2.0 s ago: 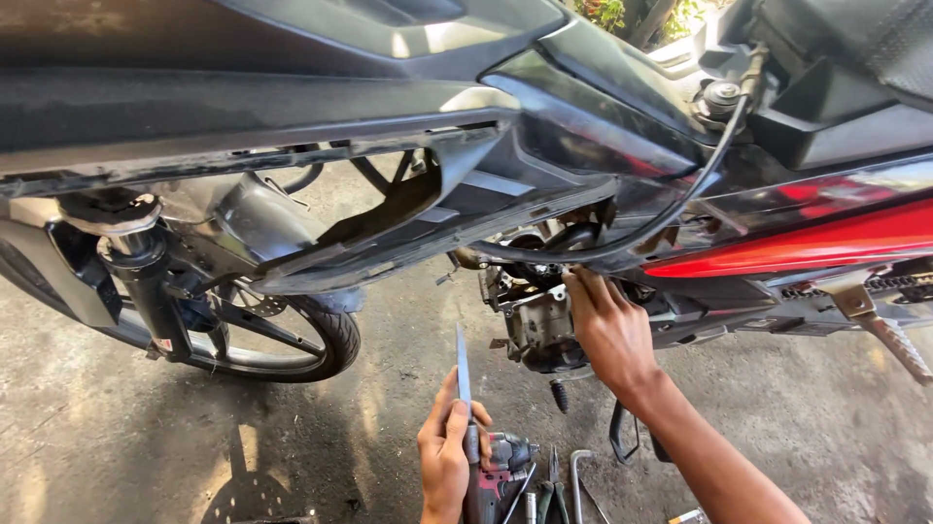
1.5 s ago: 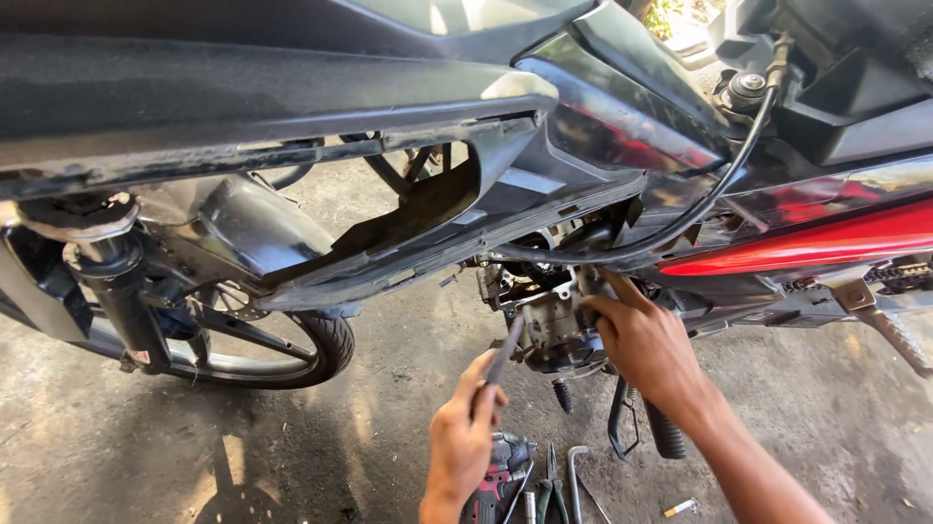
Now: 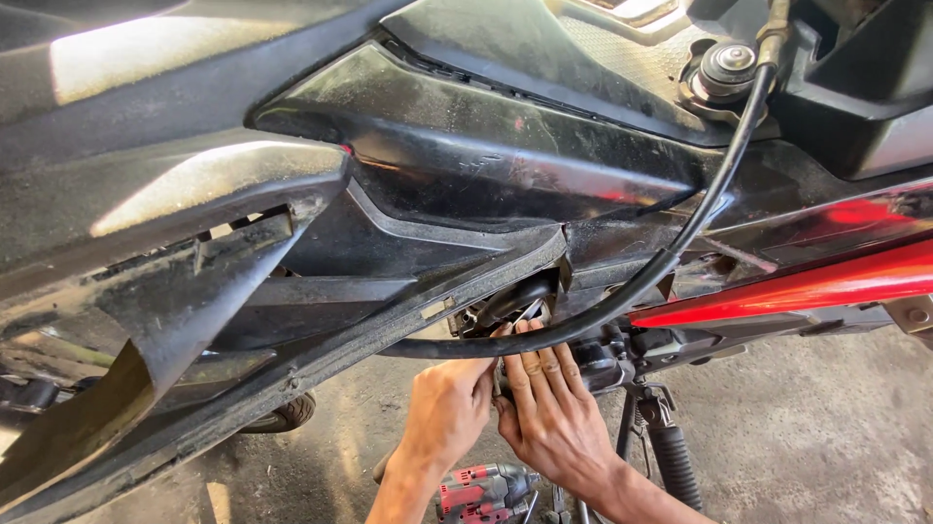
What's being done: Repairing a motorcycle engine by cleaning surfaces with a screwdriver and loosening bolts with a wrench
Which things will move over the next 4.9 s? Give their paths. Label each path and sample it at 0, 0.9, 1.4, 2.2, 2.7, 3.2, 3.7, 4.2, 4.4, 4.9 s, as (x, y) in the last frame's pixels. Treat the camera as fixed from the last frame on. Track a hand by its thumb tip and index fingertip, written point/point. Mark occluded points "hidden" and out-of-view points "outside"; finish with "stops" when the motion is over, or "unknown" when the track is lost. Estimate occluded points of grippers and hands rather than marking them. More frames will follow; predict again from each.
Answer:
long flat screwdriver with dark handle: (464, 378) (439, 392) (465, 397) (537, 438) (538, 432) (536, 444) (427, 456) (432, 437) (464, 448) (504, 451)
left hand: (489, 372)/(502, 355) (479, 371)/(497, 349) (475, 410)/(482, 361) (535, 401)/(544, 368) (539, 397)/(539, 358) (538, 401)/(531, 358) (425, 458)/(427, 406) (457, 414)/(467, 372) (472, 431)/(467, 382) (508, 420)/(501, 371)
right hand: (500, 399)/(507, 341) (490, 411)/(502, 357) (464, 483)/(477, 428) (535, 486)/(523, 375) (545, 480)/(533, 370) (541, 479)/(535, 374) (496, 411)/(516, 341) (521, 450)/(532, 420) (514, 466)/(508, 413) (509, 491)/(493, 391)

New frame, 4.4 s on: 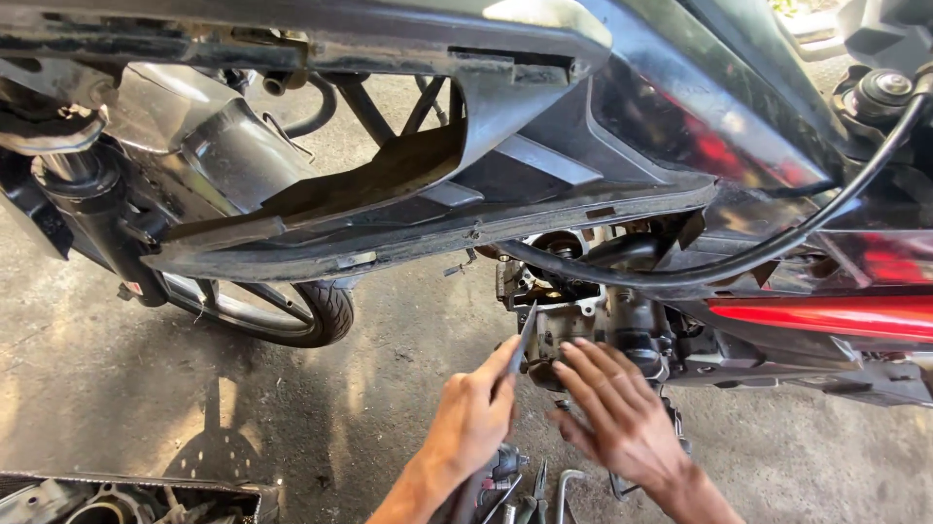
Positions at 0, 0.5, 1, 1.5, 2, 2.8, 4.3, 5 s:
long flat screwdriver with dark handle: (500, 390) (545, 398) (551, 390) (560, 388) (568, 401) (455, 449) (541, 376) (539, 370)
left hand: (513, 376)/(515, 334) (553, 372)/(553, 331) (550, 369)/(552, 330) (563, 369)/(561, 333) (566, 378)/(561, 339) (484, 396)/(500, 355) (545, 367)/(544, 330) (542, 364)/(543, 328)
right hand: (546, 416)/(556, 365) (546, 431)/(548, 341) (556, 435)/(550, 338) (567, 437)/(562, 343) (577, 440)/(570, 346) (661, 401)/(663, 379) (555, 374)/(543, 335) (551, 372)/(538, 331)

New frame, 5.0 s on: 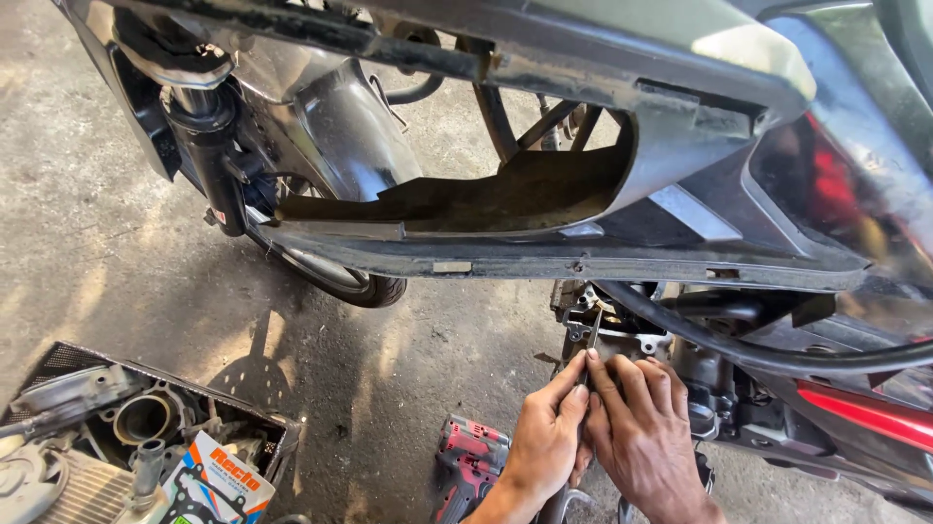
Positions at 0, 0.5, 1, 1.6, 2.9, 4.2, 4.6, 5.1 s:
long flat screwdriver with dark handle: (582, 393) (583, 402) (581, 398) (577, 396) (563, 400) (577, 388) (578, 392) (579, 429)
left hand: (587, 389)/(596, 351) (585, 389)/(587, 353) (583, 388)/(585, 353) (583, 388)/(589, 350) (568, 398)/(578, 356) (582, 391)/(584, 348) (584, 392)/(580, 355) (574, 395)/(570, 358)
right hand: (594, 399)/(591, 354) (592, 403)/(594, 352) (588, 401)/(592, 349) (587, 401)/(592, 348) (583, 403)/(577, 354) (588, 399)/(589, 354) (589, 400)/(590, 352) (581, 416)/(576, 363)

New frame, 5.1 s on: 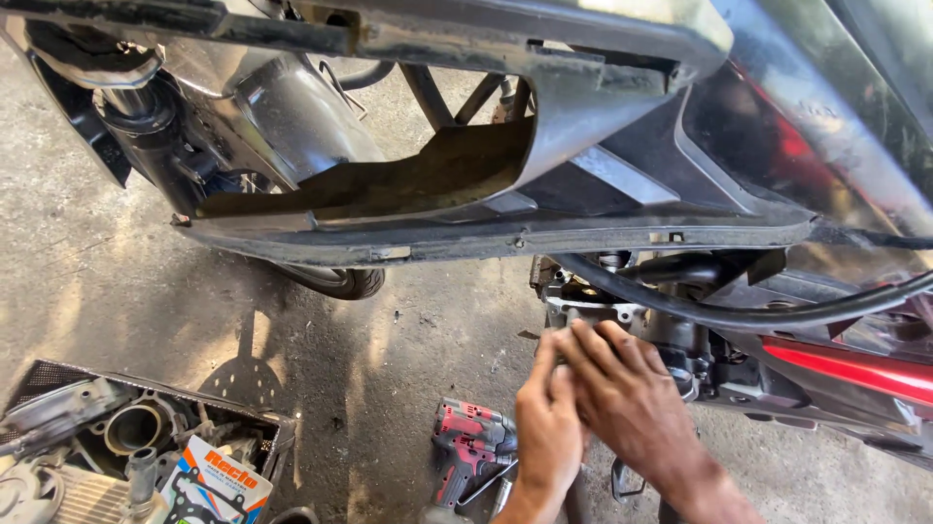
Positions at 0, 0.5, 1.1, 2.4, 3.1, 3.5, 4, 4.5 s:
long flat screwdriver with dark handle: (569, 400) (502, 347) (499, 307) (487, 321) (488, 314) (492, 319) (489, 320) (493, 309)
left hand: (562, 368)/(556, 332) (517, 342)/(518, 307) (534, 296)/(535, 303) (538, 299)/(528, 312) (539, 297)/(532, 303) (540, 303)/(533, 312) (532, 311)/(525, 320) (547, 294)/(537, 304)
right hand: (570, 388)/(560, 336) (614, 369)/(620, 356) (565, 312)/(566, 285) (557, 318)/(557, 284) (550, 319)/(564, 281) (556, 319)/(561, 292) (562, 339)/(558, 298) (593, 312)/(570, 276)

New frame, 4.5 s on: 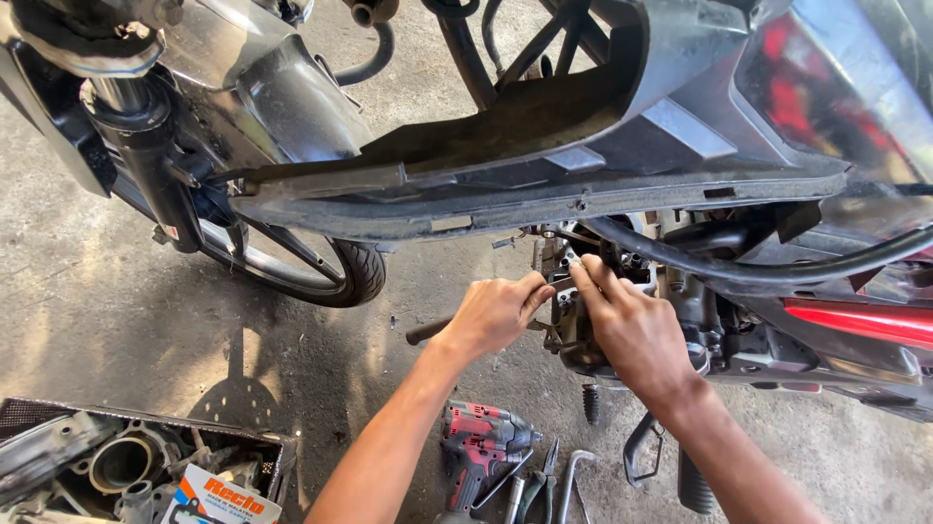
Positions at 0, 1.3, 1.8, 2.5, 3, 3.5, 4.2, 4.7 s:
long flat screwdriver with dark handle: (499, 307) (500, 311) (497, 317) (497, 322) (506, 340) (494, 325) (515, 351) (507, 325)
left hand: (551, 288)/(540, 299) (553, 293)/(535, 306) (554, 293)/(538, 313) (553, 298)/(537, 311) (563, 309)/(545, 325) (549, 308)/(538, 320) (528, 350)/(542, 317) (515, 329)/(526, 291)
right hand: (600, 302)/(575, 268) (598, 299)/(580, 295) (596, 300)/(576, 292) (596, 297)/(576, 287) (599, 297)/(577, 287) (595, 307)/(576, 298) (530, 371)/(535, 327) (517, 372)/(531, 325)

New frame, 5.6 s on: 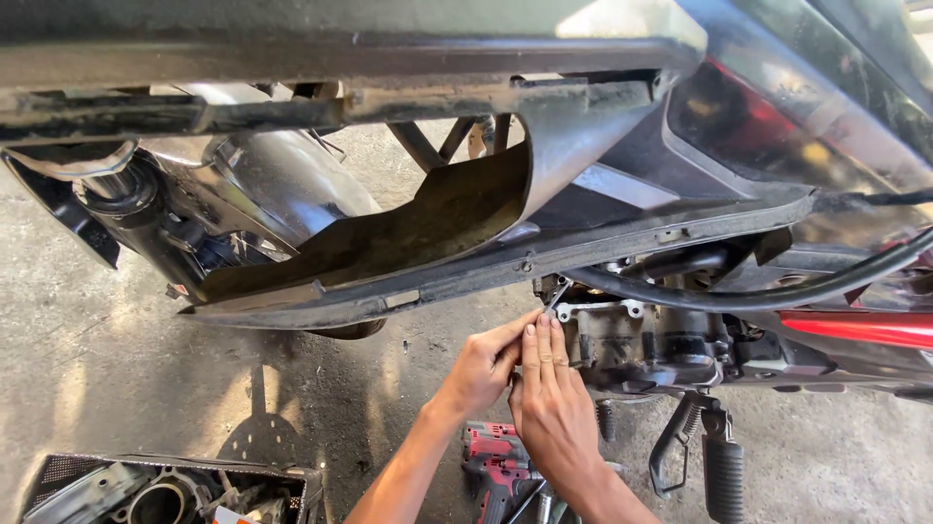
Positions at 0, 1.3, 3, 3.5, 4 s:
long flat screwdriver with dark handle: (518, 342) (488, 303) (490, 314) (489, 328) (488, 318)
left hand: (524, 342)/(539, 311) (510, 306)/(537, 292) (511, 317)/(530, 292) (512, 314)/(526, 295) (520, 315)/(543, 296)
right hand: (521, 380)/(530, 328) (486, 361)/(517, 310) (491, 356)/(533, 304) (493, 360)/(522, 309) (491, 362)/(536, 307)

